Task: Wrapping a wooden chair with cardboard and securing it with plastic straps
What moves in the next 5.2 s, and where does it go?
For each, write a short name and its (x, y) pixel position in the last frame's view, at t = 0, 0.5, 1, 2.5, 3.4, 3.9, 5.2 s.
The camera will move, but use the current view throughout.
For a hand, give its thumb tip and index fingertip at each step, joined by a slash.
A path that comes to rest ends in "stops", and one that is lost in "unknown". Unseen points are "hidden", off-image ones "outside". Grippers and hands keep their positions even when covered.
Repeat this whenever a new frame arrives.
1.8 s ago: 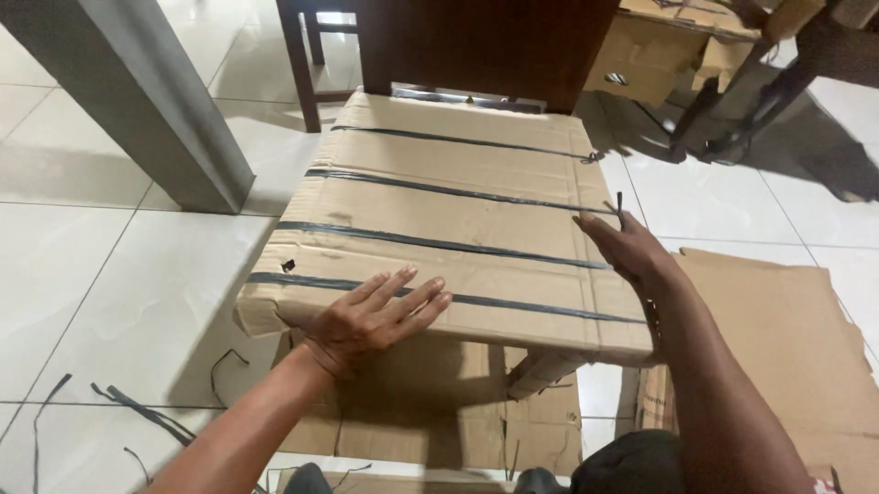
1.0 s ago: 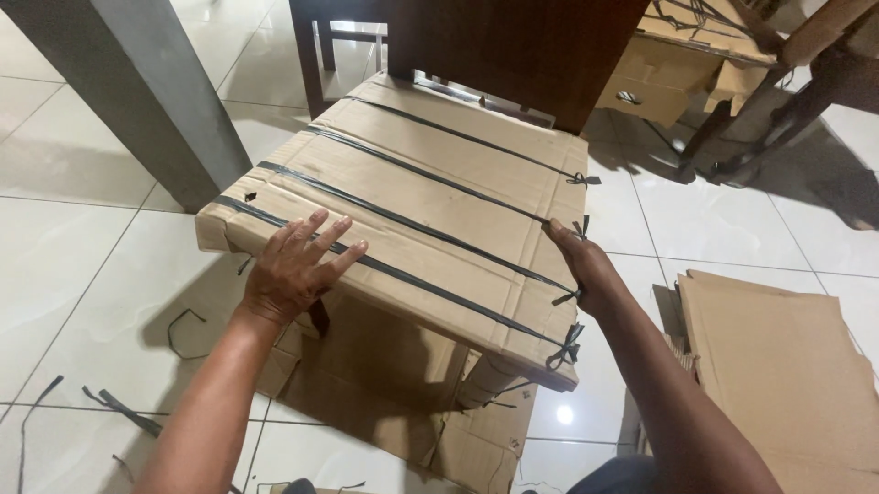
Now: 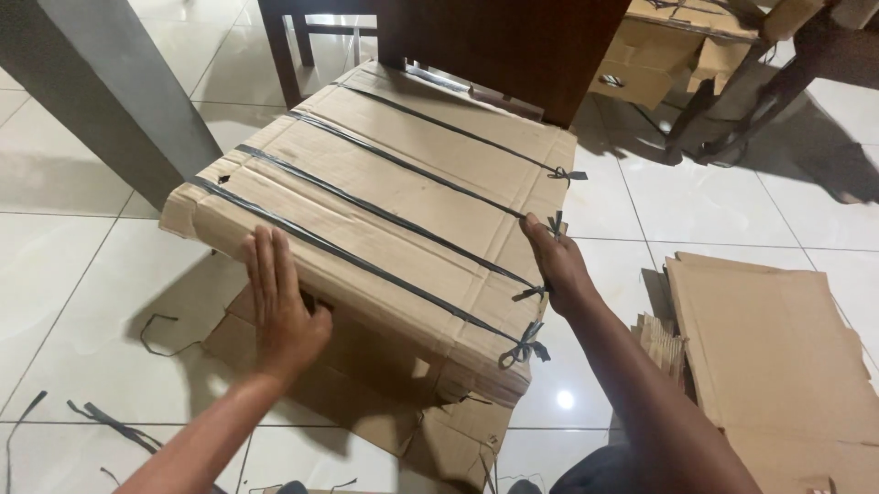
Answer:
wooden chair with cardboard-wrapped seat: (398, 199) (396, 197) (396, 191) (408, 185) (399, 180) (402, 182) (438, 191)
left hand: (314, 307)/(279, 232) (372, 257)/(294, 271) (343, 235)/(274, 241) (286, 226)/(231, 205) (361, 325)/(383, 272) (324, 306)/(343, 253) (282, 322)/(299, 233)
right hand: (528, 215)/(526, 226) (523, 213)/(519, 223) (501, 209)/(498, 219) (531, 226)/(510, 266) (561, 184)/(555, 178) (543, 196)/(540, 187) (534, 298)/(544, 302)

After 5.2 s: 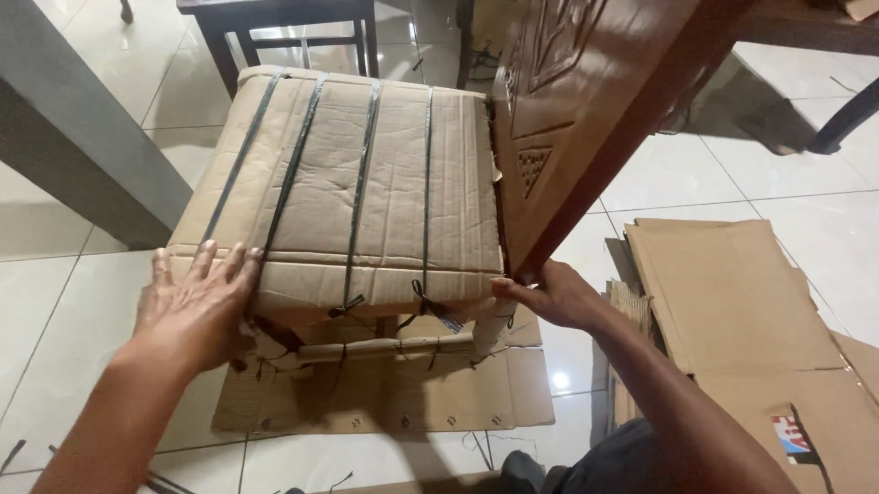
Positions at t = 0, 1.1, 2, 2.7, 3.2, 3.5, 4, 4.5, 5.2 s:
wooden chair with cardboard-wrapped seat: (391, 192) (550, 255) stops
bundle of cardboard strips with green print: (628, 343) (628, 343) (628, 343) (628, 343) (628, 343) (628, 343) (628, 343) (628, 343) (707, 381)
left hand: (243, 347)/(250, 252) (537, 402)/(554, 373) (668, 410)/(677, 398) (653, 390)/(659, 379) (658, 374)/(663, 364) (660, 385)/(667, 375) (634, 374)/(641, 366) (624, 375)/(628, 363) (625, 377)/(628, 363)
right hand: (498, 287)/(510, 289) (589, 301)/(588, 284) (769, 390)/(760, 374) (792, 407)/(784, 394) (793, 405)/(786, 393) (800, 408)/(789, 391) (771, 448)/(772, 437) (735, 450)/(735, 438) (616, 448)/(617, 440)

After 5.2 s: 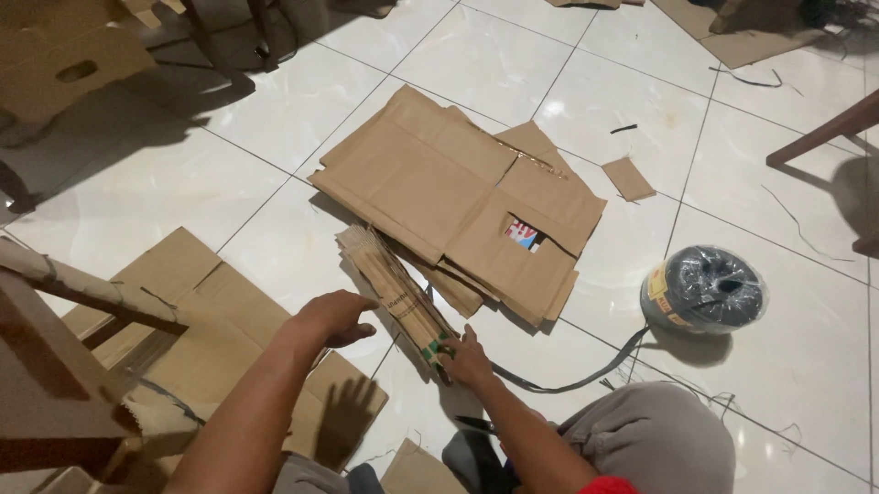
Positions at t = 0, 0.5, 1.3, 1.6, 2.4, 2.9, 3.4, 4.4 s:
flattened cardboard box with cut-out hole: (456, 199) (456, 199) (456, 199) (456, 201) (443, 220) (457, 213) (446, 217) (446, 210)
bundle of cardboard strips with green print: (400, 299) (392, 321) (399, 336) stops
right hand: (440, 356)/(441, 345) (440, 367)/(437, 368) (538, 317)/(534, 324) (530, 313)/(523, 318) (509, 321)/(503, 319) (539, 321)/(521, 311) (503, 345)/(478, 344) (495, 344)/(483, 336)

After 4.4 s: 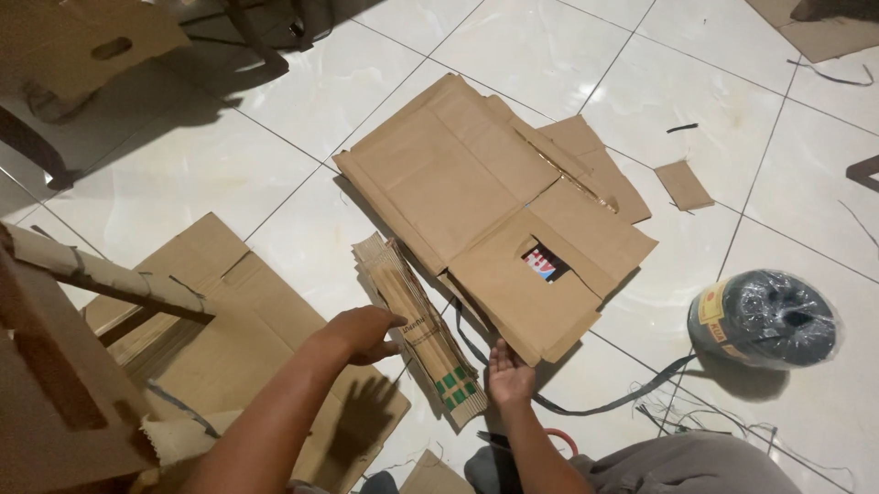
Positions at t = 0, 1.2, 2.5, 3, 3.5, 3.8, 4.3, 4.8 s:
flattened cardboard box with cut-out hole: (488, 217) (484, 215) (471, 189) (528, 214) (481, 290) (457, 298) (451, 284) (475, 237)
left hand: (396, 351)/(403, 322) (398, 322)/(396, 293) (332, 259)/(329, 251) (320, 265)/(313, 254) (285, 239)/(296, 230) (300, 257)/(312, 246) (280, 251)/(296, 247) (252, 243)/(253, 267)
right hand: (523, 355)/(511, 345) (524, 304)/(511, 307) (531, 405)/(519, 376) (787, 256)/(742, 241) (860, 339)/(731, 369) (682, 306)/(628, 262) (701, 309)/(636, 247) (747, 283)/(697, 242)

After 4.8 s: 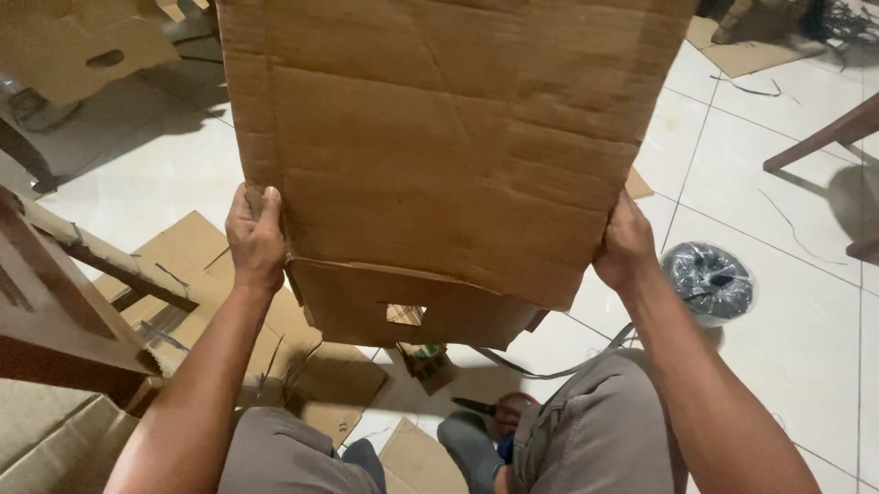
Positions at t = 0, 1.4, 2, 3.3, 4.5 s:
flattened cardboard box with cut-out hole: (439, 172) (466, 178) (455, 181) (358, 178) (429, 185)
left hand: (273, 183)/(276, 199) (332, 204)/(306, 156) (331, 184)/(347, 181) (345, 169)/(348, 152) (454, 242)/(447, 215)
right hand: (618, 181)/(586, 163) (636, 185)/(607, 179) (631, 175)/(613, 177) (529, 223)/(531, 218) (466, 276)/(467, 204)

